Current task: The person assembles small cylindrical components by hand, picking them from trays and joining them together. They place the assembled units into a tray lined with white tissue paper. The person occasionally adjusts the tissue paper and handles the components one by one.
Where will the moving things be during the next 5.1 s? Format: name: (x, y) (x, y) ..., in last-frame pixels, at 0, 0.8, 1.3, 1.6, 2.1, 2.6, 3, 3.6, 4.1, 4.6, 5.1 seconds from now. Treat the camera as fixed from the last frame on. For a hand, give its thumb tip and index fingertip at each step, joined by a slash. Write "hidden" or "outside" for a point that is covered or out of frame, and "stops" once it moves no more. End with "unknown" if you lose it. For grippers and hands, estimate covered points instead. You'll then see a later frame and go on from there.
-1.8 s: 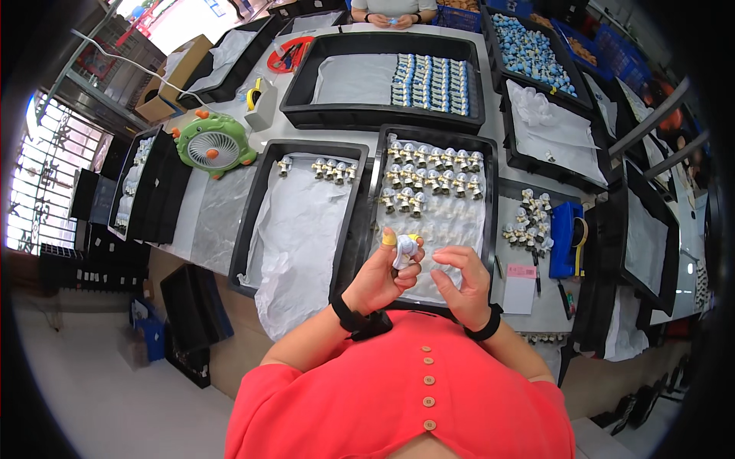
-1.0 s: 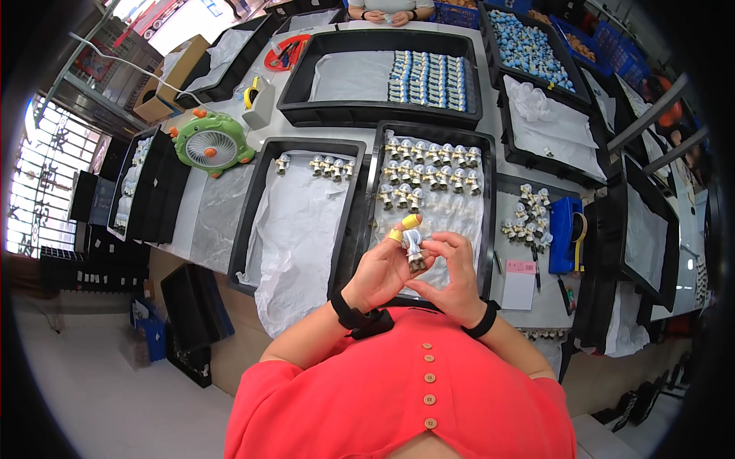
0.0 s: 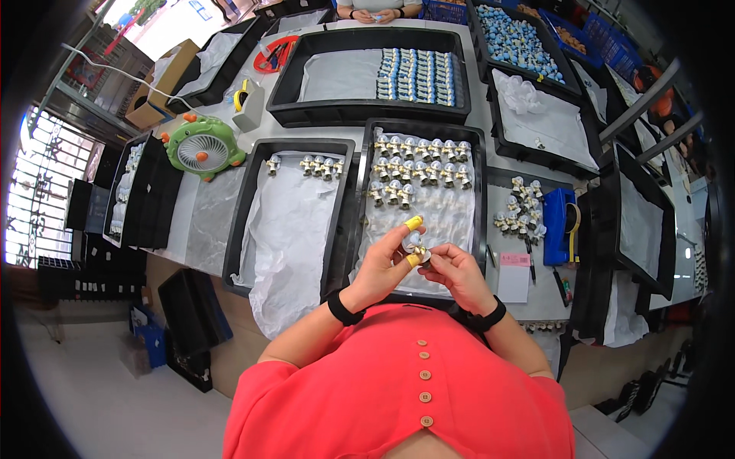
white and gold figurine: (418, 249) (434, 241) (439, 238) (441, 236) (440, 238) (441, 239) (442, 241) (447, 241) (448, 242) (446, 240) (530, 310)
left hand: (416, 257)/(418, 219) (430, 253)/(442, 215) (423, 251)/(427, 218) (400, 258)/(398, 238) (397, 283)/(398, 269) (396, 282)/(397, 270) (396, 281)/(396, 270) (394, 281)/(395, 268) (395, 281)/(396, 269) (394, 281)/(395, 268) (385, 281)/(389, 268)
right hand: (436, 255)/(428, 253) (440, 255)/(435, 246) (446, 251)/(440, 244) (449, 248)/(442, 242) (451, 246)/(442, 243) (452, 249)/(443, 244) (454, 249)/(444, 247) (452, 258)/(450, 249) (452, 257)/(449, 248) (451, 255)/(447, 247) (525, 320)/(529, 312)

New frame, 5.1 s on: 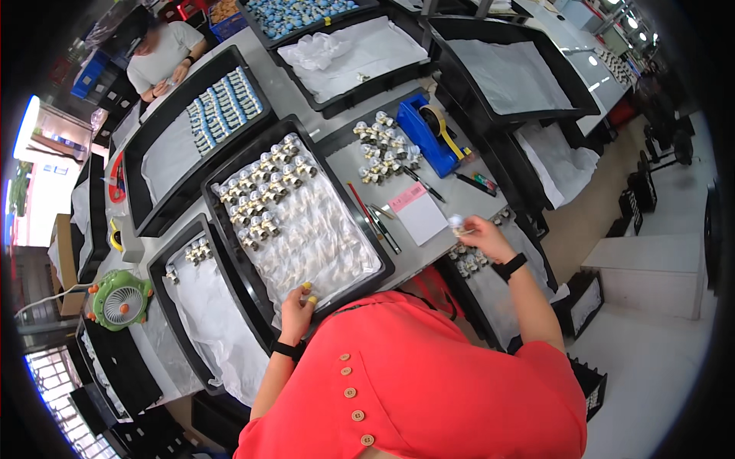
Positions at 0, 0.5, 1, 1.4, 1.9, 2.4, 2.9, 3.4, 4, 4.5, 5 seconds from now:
white and gold figurine: (458, 227) (487, 250) (486, 249) (485, 246) (485, 244) (491, 249) (483, 254) (484, 254) (491, 243) stops
right hand: (460, 240)/(460, 229) (490, 253)/(494, 248) (485, 256)/(486, 250) (483, 252)/(484, 246) (483, 250)/(483, 244) (490, 255)/(493, 249) (477, 266)/(486, 256) (479, 263)/(487, 255) (488, 248)/(489, 245) stops

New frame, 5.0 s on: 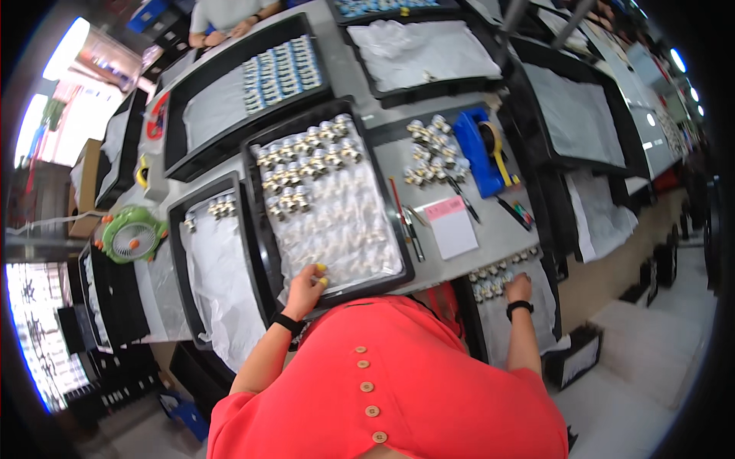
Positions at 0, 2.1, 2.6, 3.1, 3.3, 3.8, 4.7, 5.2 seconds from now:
white and gold figurine: (299, 201) (318, 257) (319, 261) (307, 273) (296, 274) (298, 271) stops
left hand: (324, 283)/(321, 273) (322, 280)/(301, 245) (321, 281)/(303, 247) (291, 272)/(306, 245) (276, 270)/(297, 242) (281, 267)/(300, 239) (285, 265)/(294, 238) (288, 267)/(294, 243)
right hand: (506, 283)/(514, 277) (327, 285)/(315, 237) (329, 288)/(316, 241) (323, 294)/(301, 262) (316, 294)/(301, 256) (315, 294)/(299, 253) (321, 289)/(319, 276) (321, 286)/(312, 264)

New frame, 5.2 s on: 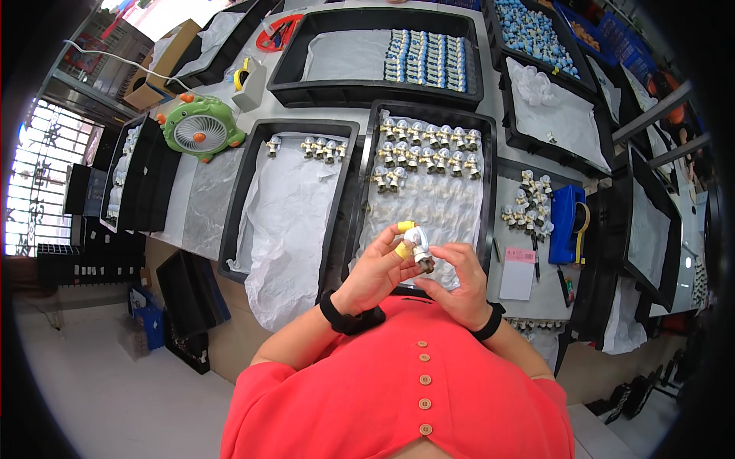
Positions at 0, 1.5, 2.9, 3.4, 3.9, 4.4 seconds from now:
white and gold figurine: (419, 249) (288, 145) (282, 146) stops
left hand: (405, 243)/(413, 223) (289, 147)/(284, 143) (337, 165)/(335, 157) (343, 164)/(341, 162) (347, 164)/(344, 159) (337, 168)/(338, 161)
right hand: (426, 276)/(435, 253) (427, 273)/(430, 262) (402, 200)/(414, 171) stops

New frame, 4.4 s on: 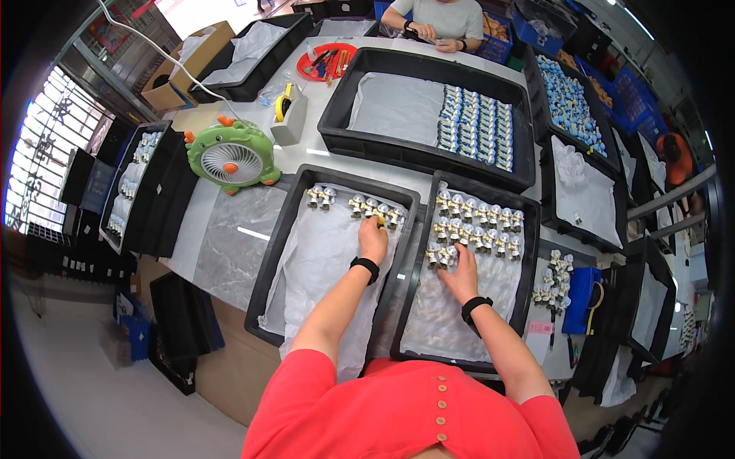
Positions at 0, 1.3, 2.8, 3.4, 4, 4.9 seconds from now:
white and gold figurine: (447, 257) (471, 316) (470, 336) (478, 337) (484, 347) (487, 350)
left hand: (379, 229)/(381, 222) (465, 333)/(465, 298) (467, 323)/(470, 317) (480, 347)/(481, 315) (480, 348)/(484, 335) (487, 362)/(489, 327)
right hand: (443, 271)/(458, 245) (460, 337)/(480, 303) (462, 361)/(480, 318) (470, 359)/(485, 323) (497, 339)/(493, 335) (498, 340)/(494, 333)

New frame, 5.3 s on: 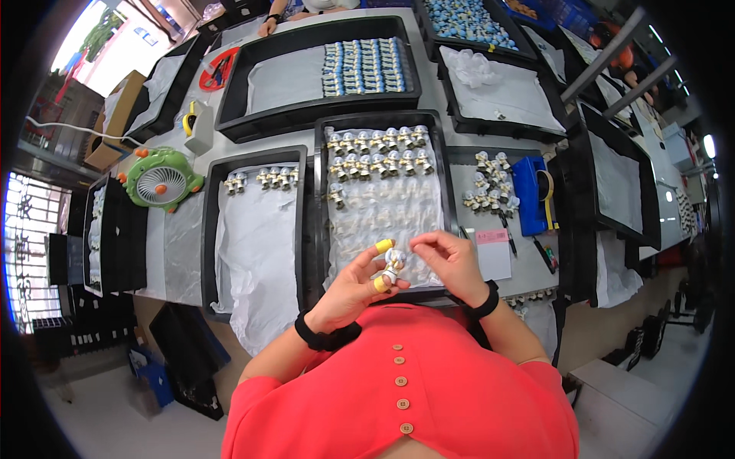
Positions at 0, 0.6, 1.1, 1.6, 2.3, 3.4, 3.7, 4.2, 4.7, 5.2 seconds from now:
white and gold figurine: (392, 266) (402, 261) (399, 270) (389, 276) stops
slim dark craft knife: (464, 234) (464, 236) (475, 255) (431, 275) (445, 263) stops
left hand: (390, 277)/(393, 244) (397, 278)/(400, 243) (398, 271)/(402, 254) (392, 267)/(401, 247) (397, 270)/(406, 251) (399, 269)/(406, 250) (399, 269)/(406, 250) (399, 269)/(406, 250) (400, 270)/(407, 251) (395, 262)/(404, 247)
right hand: (428, 243)/(424, 238) (459, 256)/(466, 243) (472, 247)/(461, 236) (426, 286)/(428, 270) (406, 299)/(432, 275) unknown

